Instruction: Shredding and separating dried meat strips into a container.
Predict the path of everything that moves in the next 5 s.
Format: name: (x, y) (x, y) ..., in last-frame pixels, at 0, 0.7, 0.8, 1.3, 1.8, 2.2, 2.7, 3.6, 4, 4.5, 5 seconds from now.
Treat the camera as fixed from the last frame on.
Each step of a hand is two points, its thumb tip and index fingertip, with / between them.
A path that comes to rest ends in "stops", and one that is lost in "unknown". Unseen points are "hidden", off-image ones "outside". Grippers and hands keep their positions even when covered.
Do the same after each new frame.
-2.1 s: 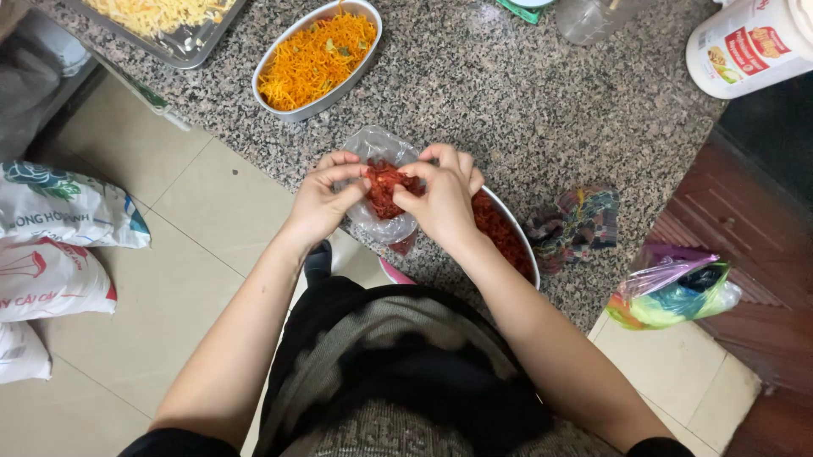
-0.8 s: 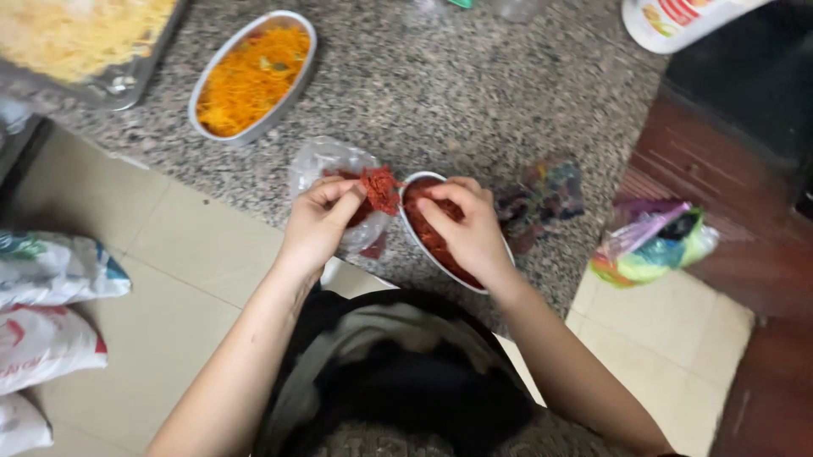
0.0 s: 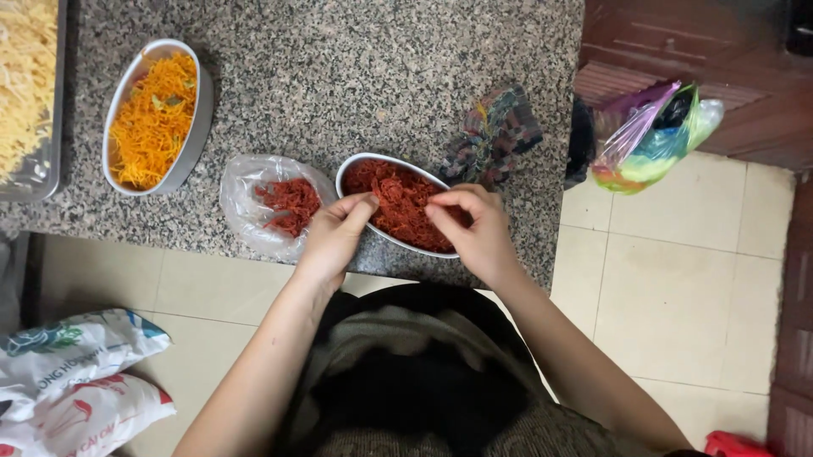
clump of red dried meat strips: (398, 199) (407, 200) (406, 199) (400, 207) (411, 208) (408, 212) (415, 215) (423, 216) (429, 217) (417, 219) (409, 220)
left hand: (372, 200)/(381, 198) (382, 203)/(390, 203) (378, 199)/(384, 203) (383, 198)/(389, 212) (400, 219)/(392, 206) (403, 229)/(392, 215) (406, 229)/(401, 219) (401, 225)/(398, 218) (392, 223)/(389, 215) (414, 227)/(405, 219) (411, 236)/(402, 218)
right hand: (430, 215)/(434, 204) (434, 214)/(433, 210) (432, 215)/(432, 210) (408, 227)/(419, 204) (431, 217)/(429, 213) (415, 239)/(424, 216) (431, 226)/(435, 220) (439, 228)/(445, 224) (445, 229)/(451, 225) (431, 234)/(436, 228) (418, 233)/(426, 218)

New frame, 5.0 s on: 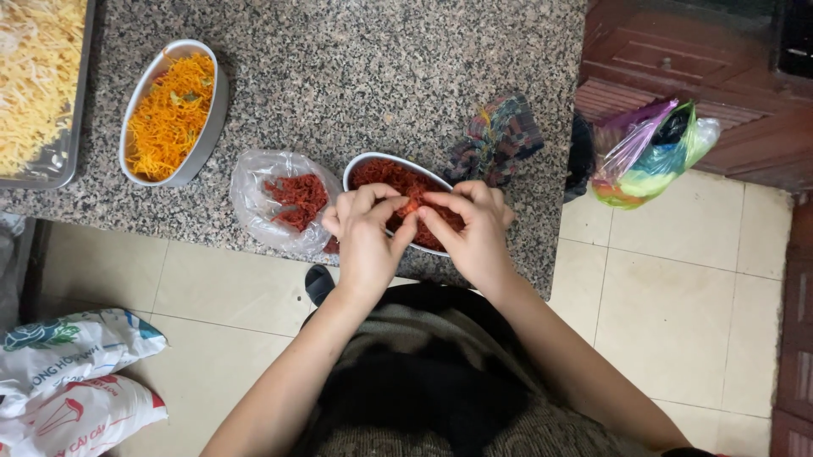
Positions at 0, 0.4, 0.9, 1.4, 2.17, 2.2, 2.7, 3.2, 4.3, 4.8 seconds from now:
clump of red dried meat strips: (413, 204) (420, 208) (422, 203) (431, 207) (429, 211) (428, 212) (416, 201) stops
left hand: (416, 220)/(406, 203) (424, 224)/(414, 207) (424, 216)/(413, 189) (411, 220)/(405, 211) (398, 215)/(394, 211) (398, 215)/(393, 209) (409, 217)/(405, 209) (419, 216)/(411, 190) (412, 213)/(406, 205) (408, 210)/(403, 206)
right hand: (424, 216)/(430, 199) (431, 204)/(434, 196) (430, 212)/(431, 200) (446, 196)/(437, 192) (451, 200)/(451, 195) (446, 206)/(449, 199) (429, 211)/(428, 203) (427, 212)/(429, 187) (443, 196)/(432, 198) (437, 205)/(440, 197)

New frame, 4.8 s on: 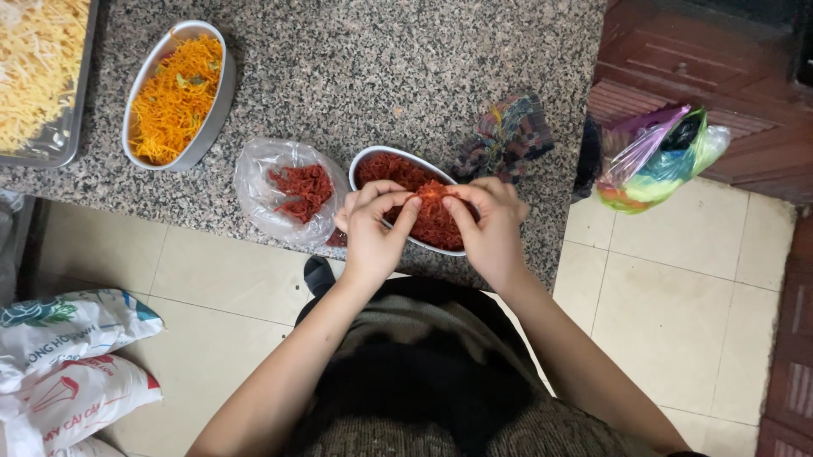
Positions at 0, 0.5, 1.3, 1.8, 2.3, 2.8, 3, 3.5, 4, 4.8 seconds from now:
clump of red dried meat strips: (431, 194) (424, 198) (420, 191) (419, 194) (425, 204) (422, 203) (428, 208) (430, 198) (482, 188) (445, 197)
left hand: (418, 205)/(413, 201) (415, 213)/(409, 208) (404, 202)/(420, 196) (421, 208)/(413, 193) (417, 213)/(414, 202) (421, 218)/(416, 204) (421, 219)/(419, 205) (415, 209)/(418, 203) (401, 185)/(388, 190) (439, 212)/(436, 205)
right hand: (447, 202)/(450, 193) (472, 187)/(471, 184) (436, 201)/(435, 193) (431, 210)/(435, 194) (441, 203)/(430, 203) (431, 210)/(434, 200) (438, 210)/(438, 202) (457, 190)/(442, 192) (493, 180)/(483, 176) (451, 209)/(449, 199)

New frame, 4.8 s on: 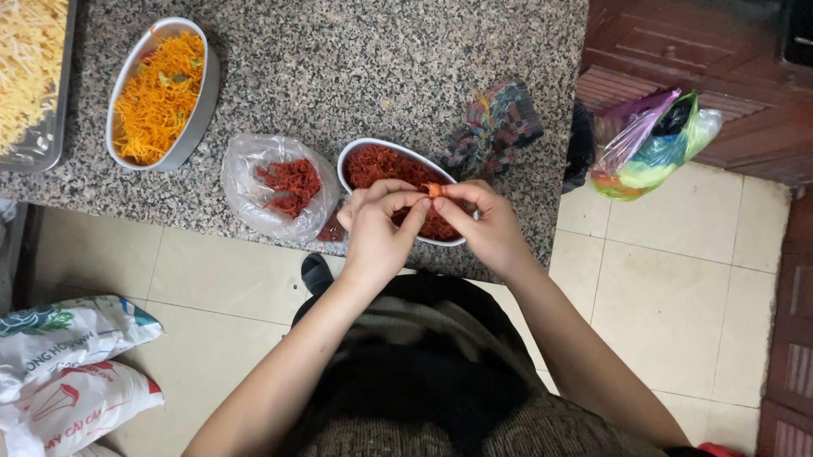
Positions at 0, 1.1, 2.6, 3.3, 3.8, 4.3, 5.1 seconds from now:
clump of red dried meat strips: (433, 192) (438, 191) (407, 172) (418, 191) (427, 199) (416, 190) (417, 194)
left hand: (428, 208)/(425, 200) (413, 198)/(408, 200) (397, 187)/(412, 189) (417, 209)/(413, 209) (421, 215)/(426, 216) (412, 207)/(418, 209) (417, 214)/(409, 205)
right hand: (440, 204)/(438, 194) (447, 194)/(444, 191) (450, 195)/(440, 194) (430, 208)/(429, 201) (433, 215)/(428, 213) (425, 209)/(419, 203) (425, 208)/(425, 203)

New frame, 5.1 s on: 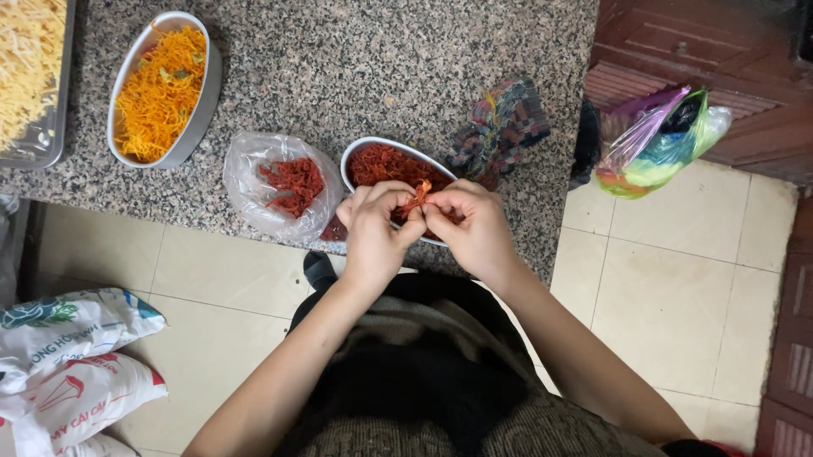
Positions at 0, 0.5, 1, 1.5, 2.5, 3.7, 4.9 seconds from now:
clump of red dried meat strips: (420, 194) (424, 197) (421, 197) (405, 183) (420, 190) (421, 199) (427, 206)
left hand: (419, 214)/(412, 205) (421, 219)/(417, 207) (418, 217)/(415, 207) (404, 201)/(409, 197) (411, 204)/(418, 197) (417, 214)/(414, 205) (424, 223)/(419, 215)
right hand: (428, 209)/(428, 204) (430, 213)/(425, 210) (427, 212)/(430, 205) (447, 196)/(447, 194) (436, 199)/(436, 192) (441, 202)/(442, 198) (433, 216)/(436, 209)

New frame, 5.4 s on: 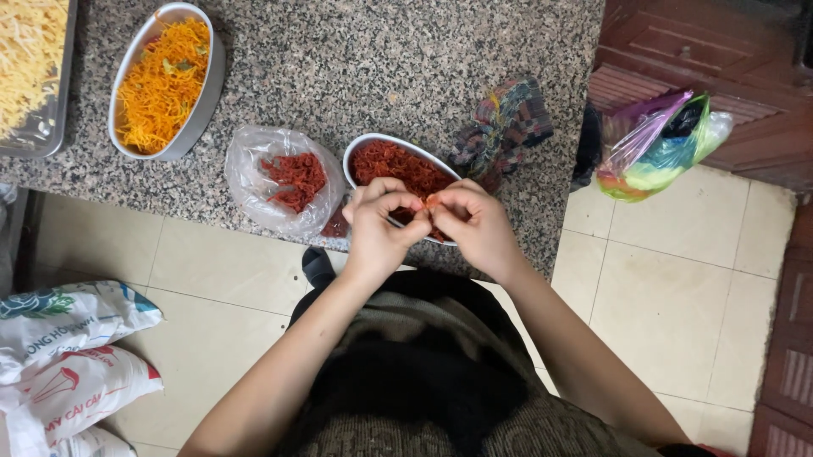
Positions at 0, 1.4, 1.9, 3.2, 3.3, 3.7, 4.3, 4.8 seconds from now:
clump of red dried meat strips: (429, 202) (406, 186) (428, 199) (432, 201) (434, 199) (432, 195) (434, 192) (430, 200)
left hand: (426, 219)/(418, 210) (405, 199)/(398, 196) (408, 205)/(410, 197) (415, 193)/(411, 195) (416, 195)/(412, 195) (418, 198)/(418, 191) (418, 195)/(413, 187) (428, 211)/(419, 198)
right hand: (436, 211)/(432, 206) (454, 185)/(461, 185) (442, 213)/(450, 201) (453, 215)/(460, 205) (455, 214)/(454, 197) (446, 203)/(446, 199) (441, 203)/(446, 202) (438, 212)/(441, 203)

